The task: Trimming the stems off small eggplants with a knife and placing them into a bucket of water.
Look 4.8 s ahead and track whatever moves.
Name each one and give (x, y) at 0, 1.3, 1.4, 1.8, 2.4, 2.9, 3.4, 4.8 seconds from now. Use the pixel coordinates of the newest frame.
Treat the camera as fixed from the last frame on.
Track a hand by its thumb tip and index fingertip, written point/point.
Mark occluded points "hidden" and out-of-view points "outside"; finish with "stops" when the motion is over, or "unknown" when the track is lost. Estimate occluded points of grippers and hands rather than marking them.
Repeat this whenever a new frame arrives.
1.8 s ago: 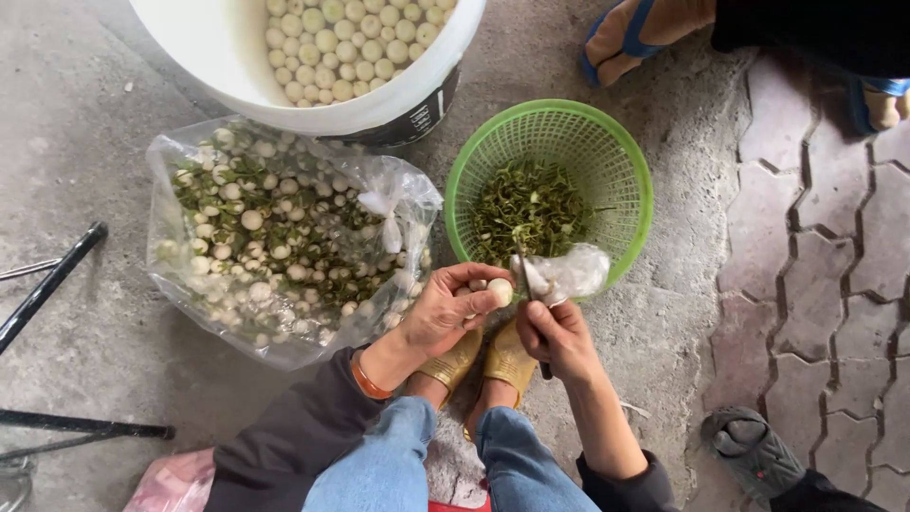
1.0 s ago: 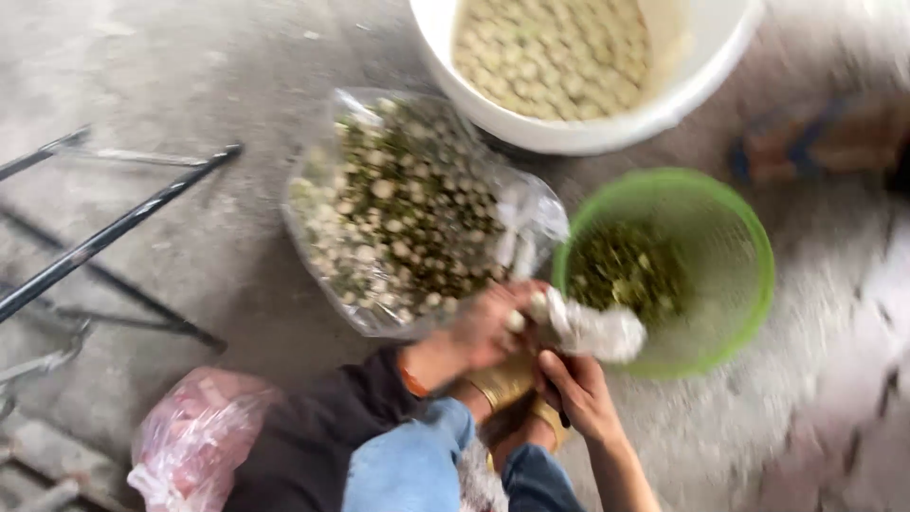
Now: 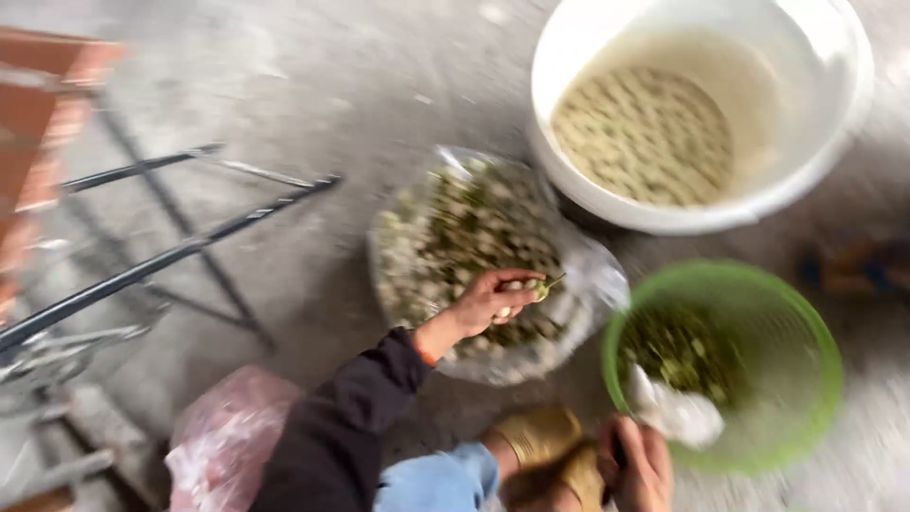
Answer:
black-handled knife: hidden (645, 468) (631, 468) (621, 477) (645, 470) (615, 468) (723, 481) (592, 444)
handful of small white eggplants: (523, 292) (620, 431) (615, 422) (619, 428) (627, 435) (619, 435) (630, 367) (602, 415)
left hand: (535, 297)/(539, 279) (633, 466)/(635, 431) (633, 465)/(630, 427) (629, 468)/(636, 432) (642, 467)/(643, 433) (641, 473)/(644, 439) (630, 362)/(646, 342) (599, 422)/(605, 401)

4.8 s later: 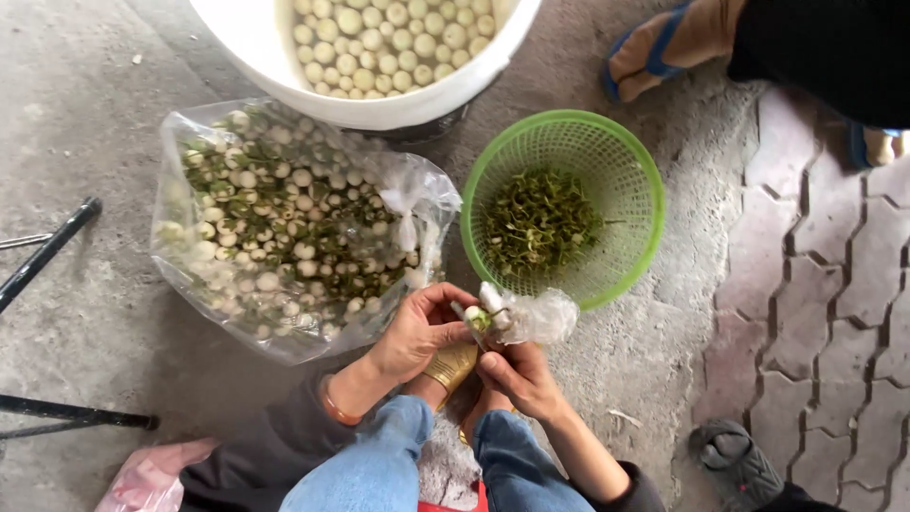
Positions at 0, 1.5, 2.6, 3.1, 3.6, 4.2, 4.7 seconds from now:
black-handled knife: (481, 344) (545, 314) (550, 306) (535, 329) (607, 299) (510, 331) (498, 336)
handful of small white eggplants: hidden hidden hidden hidden hidden (388, 261) (467, 314)
left hand: (472, 327)/(472, 303) (339, 256)/(321, 248) (511, 338)/(517, 307) (513, 331)/(514, 297) (308, 234)/(316, 236) (386, 272)/(389, 239) (491, 329)/(489, 302)
right hand: (488, 360)/(474, 339) (557, 288)/(543, 321) (560, 299)/(544, 327) (533, 321)/(520, 328) (622, 280)/(606, 305) (500, 330)/(505, 373) (491, 344)/(490, 360)

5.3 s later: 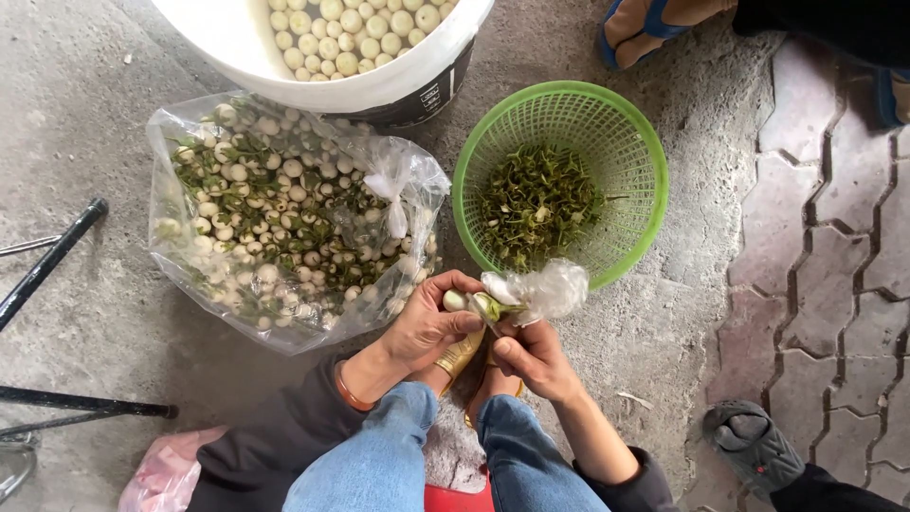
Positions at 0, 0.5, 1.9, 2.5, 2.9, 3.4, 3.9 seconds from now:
black-handled knife: (496, 331) (503, 329) (522, 308) (554, 264) (567, 245) (534, 274) (478, 322)
handful of small white eggplants: (466, 302) (467, 309) (476, 286) hidden hidden hidden hidden
handful of small white eggplants: hidden hidden hidden hidden hidden (371, 247) (448, 296)
left hand: (491, 322)/(485, 292) (496, 331)/(490, 301) (479, 287)/(490, 272) (306, 215)/(307, 205) (320, 239)/(317, 220) (377, 239)/(388, 229) (472, 303)/(473, 273)
right hand: (487, 342)/(488, 362) (491, 325)/(491, 329) (519, 299)/(511, 319) (571, 268)/(566, 293) (547, 267)/(547, 281) (487, 316)/(495, 331) (472, 323)/(473, 339)

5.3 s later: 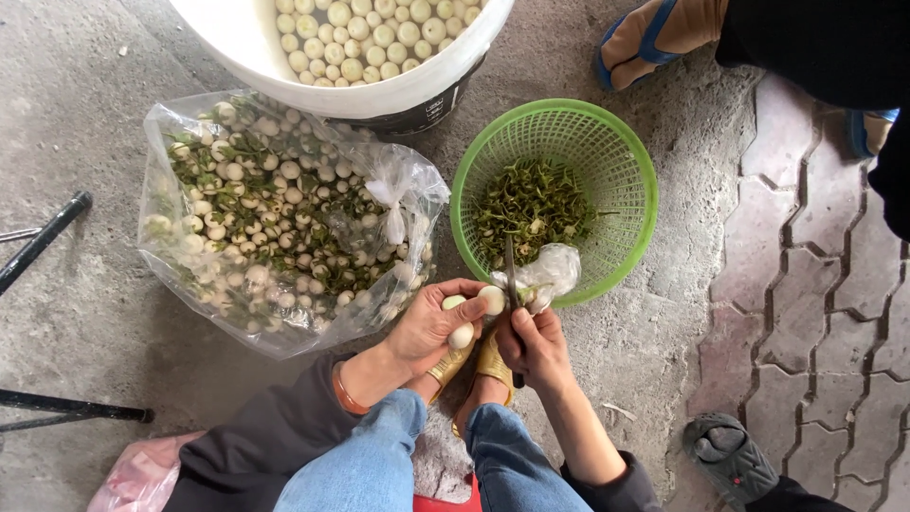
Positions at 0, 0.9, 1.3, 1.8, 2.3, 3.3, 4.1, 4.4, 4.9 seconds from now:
black-handled knife: (513, 306) (533, 302) (520, 300) (525, 296) (509, 321) (512, 319) (538, 300) (520, 301) (520, 303)
small white eggplant: hidden hidden hidden (353, 229) (471, 286) (494, 311) hidden hidden hidden
left hand: (486, 302)/(490, 290) (330, 198)/(328, 194) (355, 224)/(346, 209) (360, 237)/(361, 217) (472, 295)/(475, 268) (495, 312)/(497, 297) (331, 226)/(323, 218) (356, 240)/(346, 233) (331, 247)/(335, 224)
right hand: (521, 312)/(507, 310) (550, 273)/(541, 320) (537, 269)/(531, 313) (534, 276)/(523, 304) (505, 330)/(483, 287) (511, 325)/(510, 328) (548, 283)/(542, 310) (527, 286)/(526, 312) (524, 292)/(519, 317)

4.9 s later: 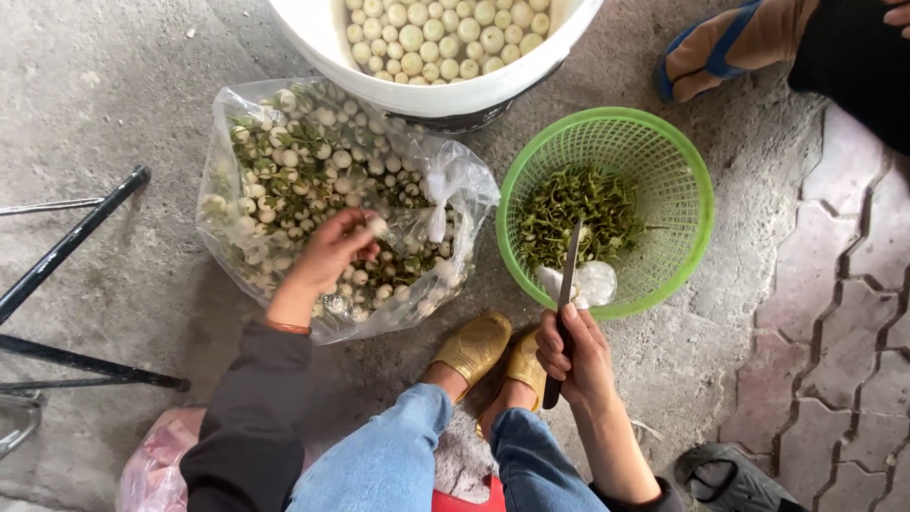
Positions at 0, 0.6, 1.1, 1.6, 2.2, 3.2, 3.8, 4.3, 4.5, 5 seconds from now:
black-handled knife: (563, 310) (528, 332) (548, 341) (548, 337) (599, 305) (518, 334) (538, 338) (602, 303) (581, 301) (503, 330)
handful of small white eggplants: (374, 228) (508, 300) (530, 317) (525, 312) hidden hidden hidden hidden hidden hidden
handful of small white eggplants: hidden hidden hidden hidden hidden (489, 295) (499, 315) hidden hidden hidden
left hand: (373, 237)/(379, 215) (516, 315)/(518, 285) (538, 329)/(537, 305) (525, 319)/(529, 297) (364, 166)/(372, 178) (515, 307)/(512, 286) (523, 318)/(523, 309) (394, 174)/(393, 170) (390, 179)/(388, 170) (437, 260)/(439, 237)
right hand: (569, 299)/(562, 323) (520, 341)/(507, 361) (544, 344)/(539, 330) (548, 345)/(534, 344) (616, 288)/(603, 329) (515, 337)/(504, 358) (536, 337)/(529, 326) (606, 297)/(594, 315) (590, 292)/(578, 311) (503, 335)/(501, 359)

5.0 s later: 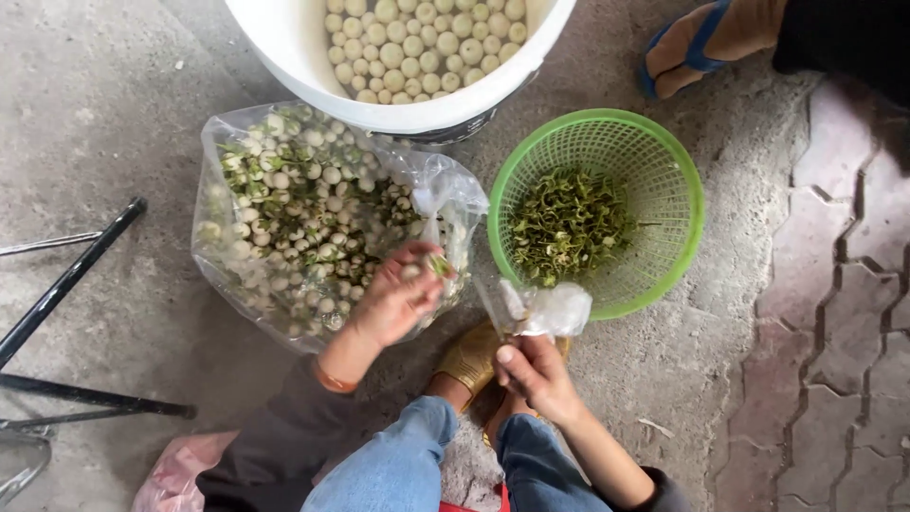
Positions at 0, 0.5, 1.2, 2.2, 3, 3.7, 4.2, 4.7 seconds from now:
black-handled knife: (502, 338) (508, 350) (535, 337) (563, 309) (526, 342) (539, 345) (577, 314) (564, 314)
handful of small white eggplants: (424, 267) (486, 326) (496, 318) hidden hidden hidden hidden hidden
handful of small white eggplants: hidden hidden hidden (379, 190) (497, 314) (507, 320) (405, 115) hidden
left hand: (432, 273)/(433, 250) (499, 342)/(494, 311) (510, 324)/(514, 303) (390, 194)/(377, 187) (511, 326)/(518, 303) (512, 312)/(524, 304) (378, 117)/(398, 101) (403, 214)/(402, 201)
right hand: (502, 344)/(503, 368) (502, 355)/(501, 342) (530, 347)/(525, 370) (562, 309)/(553, 348) (518, 357)/(525, 329) (540, 351)/(528, 351) (586, 313)/(565, 292) (572, 308)/(565, 321)

